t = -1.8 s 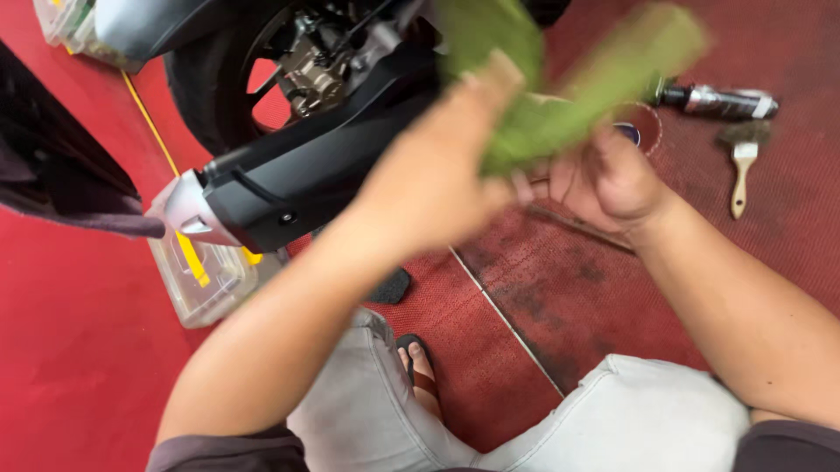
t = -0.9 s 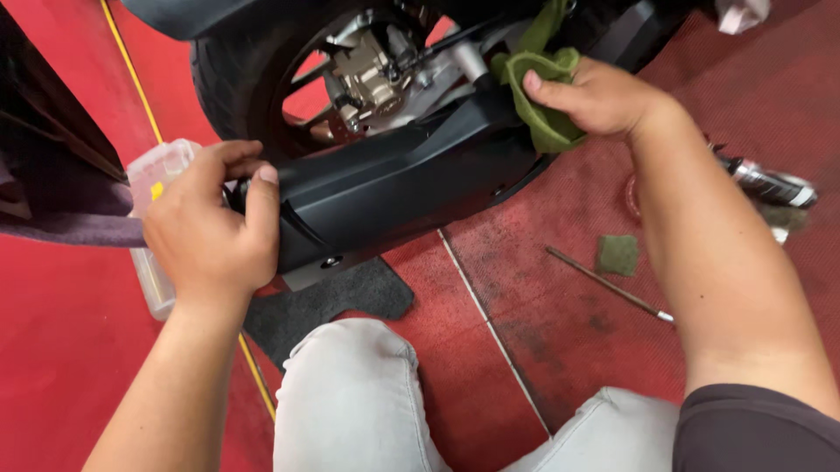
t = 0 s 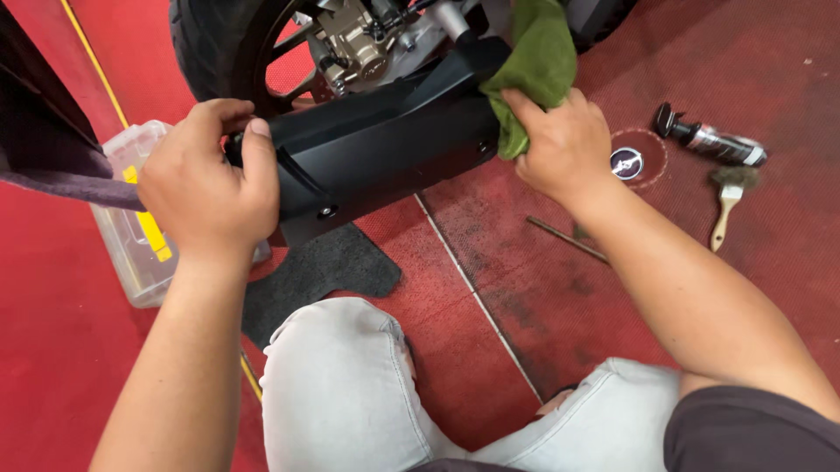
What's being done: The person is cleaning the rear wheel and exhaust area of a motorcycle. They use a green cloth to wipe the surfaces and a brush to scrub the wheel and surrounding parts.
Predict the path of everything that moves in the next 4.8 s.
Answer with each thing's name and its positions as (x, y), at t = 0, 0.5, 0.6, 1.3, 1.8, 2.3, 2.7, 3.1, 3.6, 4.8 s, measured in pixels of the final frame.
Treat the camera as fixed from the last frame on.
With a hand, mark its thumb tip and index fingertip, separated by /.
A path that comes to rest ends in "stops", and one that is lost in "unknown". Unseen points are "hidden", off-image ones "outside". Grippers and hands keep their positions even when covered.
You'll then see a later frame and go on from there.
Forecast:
green cloth: (532, 68) (476, 135) (478, 131) (479, 128) (504, 1) (488, 13) (477, 16) (544, 12) (612, 173) (302, 270)
left hand: (248, 130)/(244, 119) (251, 126)/(247, 119) (250, 125)/(249, 119) (240, 134)/(240, 124) (246, 127)/(245, 123) (245, 131)/(245, 125) (242, 132)/(243, 129) (250, 121)/(250, 114) (616, 139)/(613, 100) (263, 252)/(271, 246)
right hand: (524, 141)/(510, 90) (484, 165)/(477, 99) (461, 174)/(477, 82) (490, 164)/(497, 92) (508, 11)/outside (506, 40)/outside (510, 39)/outside (556, 47)/(561, 20) (704, 130)/(689, 140) (385, 23)/(406, 21)

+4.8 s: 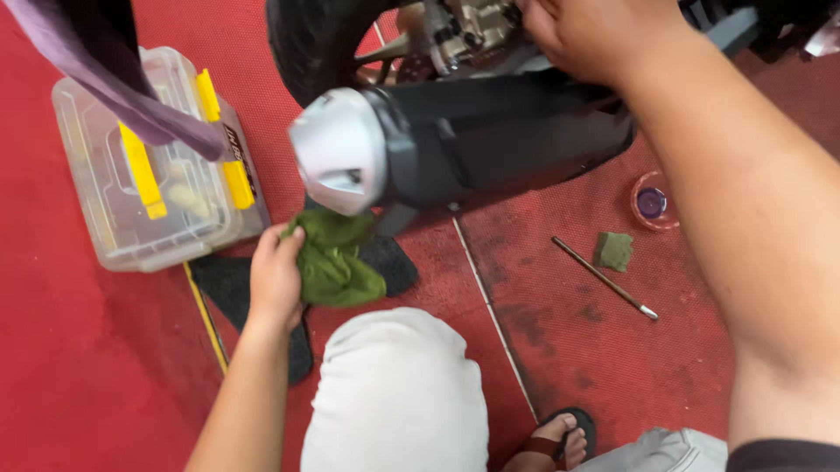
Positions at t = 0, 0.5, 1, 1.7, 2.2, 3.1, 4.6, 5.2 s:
green cloth: (335, 260) (322, 298) (325, 300) (328, 289) (334, 282) (326, 155) (295, 311) (301, 306)
wide wooden paintbrush: hidden hidden hidden outside (717, 248) (551, 282) (456, 268) hidden
black scooter floor mat: (243, 288) (243, 288) (243, 288) (243, 288) (249, 271) (275, 220) (325, 202) (325, 202)
left hand: (296, 232)/(302, 227) (303, 275)/(301, 271) (306, 279)/(304, 276) (297, 269)/(310, 264) (345, 295)/(319, 275) (330, 163)/(320, 172) (313, 359)/(313, 338) (392, 375)/(400, 356)
right hand: (542, 15)/(558, 19) outside unknown

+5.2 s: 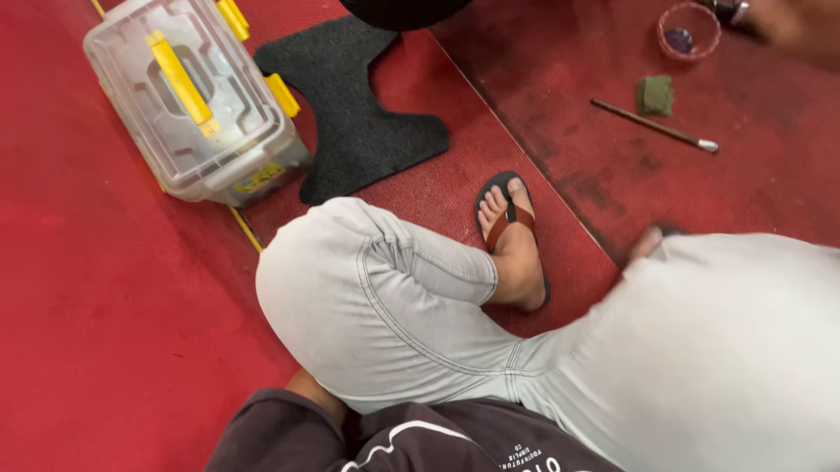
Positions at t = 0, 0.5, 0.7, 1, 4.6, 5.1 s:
green cloth: (359, 218) (373, 181) (358, 153) (360, 41) hidden hidden
wide wooden paintbrush: hidden hidden hidden (733, 30) (495, 115) (495, 115)
black spray bottle: (728, 10) hidden hidden hidden (461, 86) (446, 79)
motorcycle rear wheel: (404, 10) hidden hidden hidden outside outside
left hand: (466, 266)/(468, 247) (391, 172)/(381, 154) (336, 112)/(326, 103) outside outside/(368, 15) unknown
right hand: (604, 73)/(632, 64) (574, 130)/(595, 113) (586, 122)/(603, 106) (680, 43)/(697, 33) (457, 42)/(459, 38) (427, 42)/(431, 38)

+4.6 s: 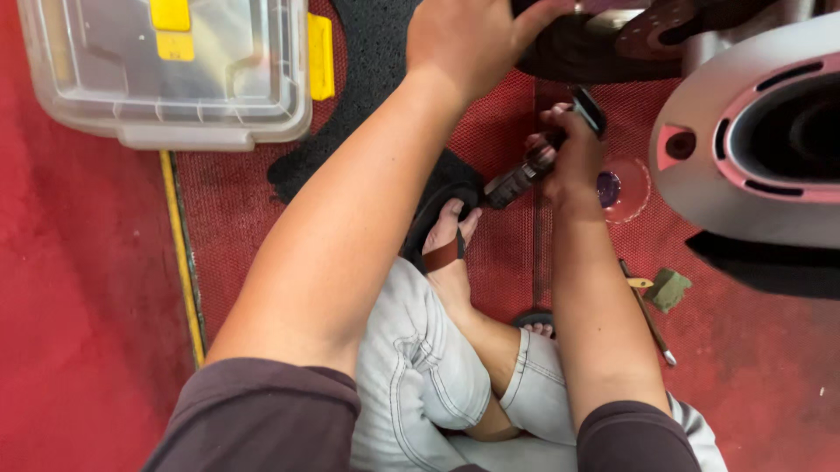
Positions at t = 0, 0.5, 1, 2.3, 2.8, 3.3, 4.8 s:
green cloth: hidden hidden (402, 38) hidden hidden hidden (463, 43)
wide wooden paintbrush: (638, 283) (638, 283) (638, 283) (638, 283) (638, 283) (638, 283) (609, 282)
black spray bottle: (532, 168) (530, 173) (530, 164) (540, 158) (546, 132) (543, 133) (516, 261)
motorcycle rear wheel: (591, 42) (594, 26) (598, 6) outside outside outside (575, 29)
right hand: (561, 111)/(564, 106) (537, 102)/(544, 98) (528, 87)/(536, 78) (537, 77)/(551, 61) (542, 64)/(558, 57) (541, 72)/(558, 65) (618, 252)/(620, 259)

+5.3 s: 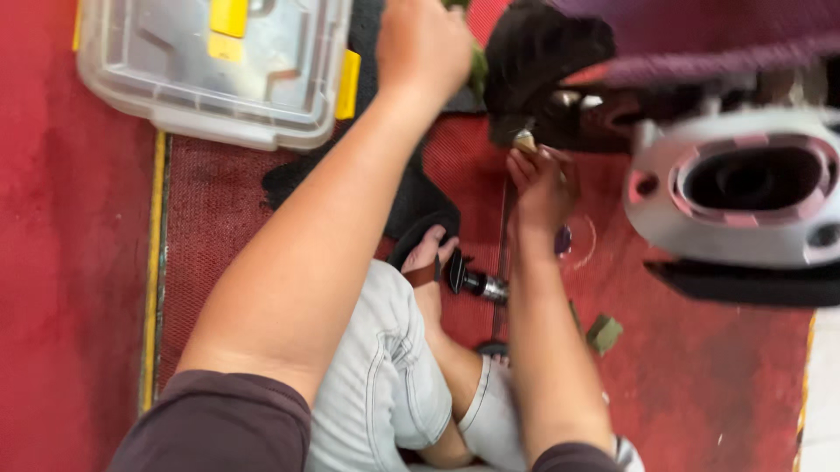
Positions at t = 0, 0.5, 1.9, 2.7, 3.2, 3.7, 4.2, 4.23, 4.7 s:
green cloth: (475, 63) hidden hidden (479, 102) (528, 2) outside (508, 19) (502, 27) (487, 12)
wide wooden paintbrush: (525, 142) (578, 112) (573, 116) (545, 118) (536, 160) (534, 144) (570, 112) (578, 107) (563, 111)
motorcycle rear wheel: (558, 81) hidden (576, 75) (565, 71) (570, 85) (589, 103) (578, 90) (581, 88) (559, 79)
right hand: (556, 157)/(547, 149) (573, 166)/(573, 152) (568, 163)/(566, 153) (543, 168)/(536, 160) (532, 176)/(525, 165) (538, 161)/(533, 157) (549, 166)/(544, 155) (549, 165)/(544, 154) (560, 157)/(556, 146)

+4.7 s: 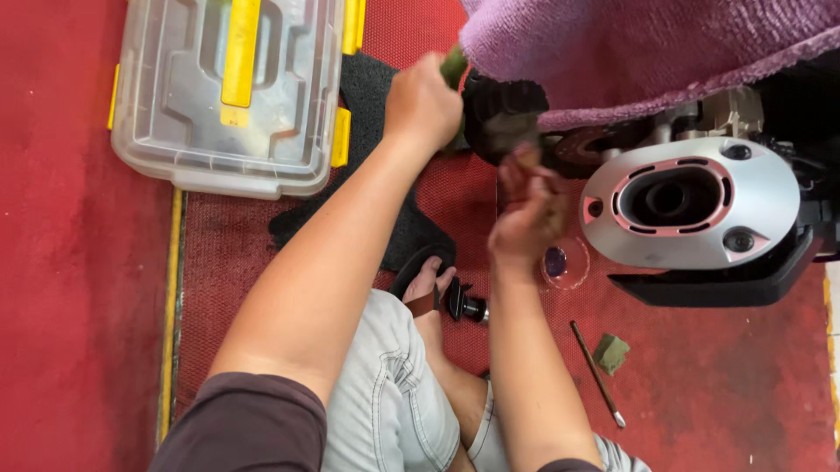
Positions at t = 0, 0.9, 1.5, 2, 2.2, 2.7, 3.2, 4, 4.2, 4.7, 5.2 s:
green cloth: (454, 66) (468, 87) (441, 17) (443, 52) (487, 87) (467, 70) (442, 50) (510, 92) (491, 98) (461, 70) hidden
wide wooden paintbrush: (521, 144) (506, 171) (560, 143) (500, 168) (521, 154) (497, 159) (505, 172) (507, 168) (528, 149) (507, 164) (516, 171)
motorcycle rear wheel: (525, 115) (530, 136) (518, 137) (537, 142) (536, 138) (526, 139) (548, 146) (538, 143) (527, 135) (522, 120) (555, 149)
left hand: (444, 83)/(447, 68) (465, 115)/(463, 97) (471, 72)/(477, 57) (486, 90)/(494, 78) (468, 103)/(470, 93) (462, 63)/(470, 43) (511, 91)/(513, 91) (483, 111)/(483, 104) (466, 108)/(469, 100) (450, 89)/(453, 71) (518, 110)/(521, 109)
right hand: (534, 183)/(530, 174) (501, 193)/(500, 183) (524, 185)/(524, 170) (513, 178)/(506, 171) (524, 183)/(518, 175) (503, 186)/(497, 177) (506, 183)/(504, 173) (505, 188)/(502, 179) (514, 183)/(511, 172) (512, 175)/(504, 166) (507, 185)/(500, 180)

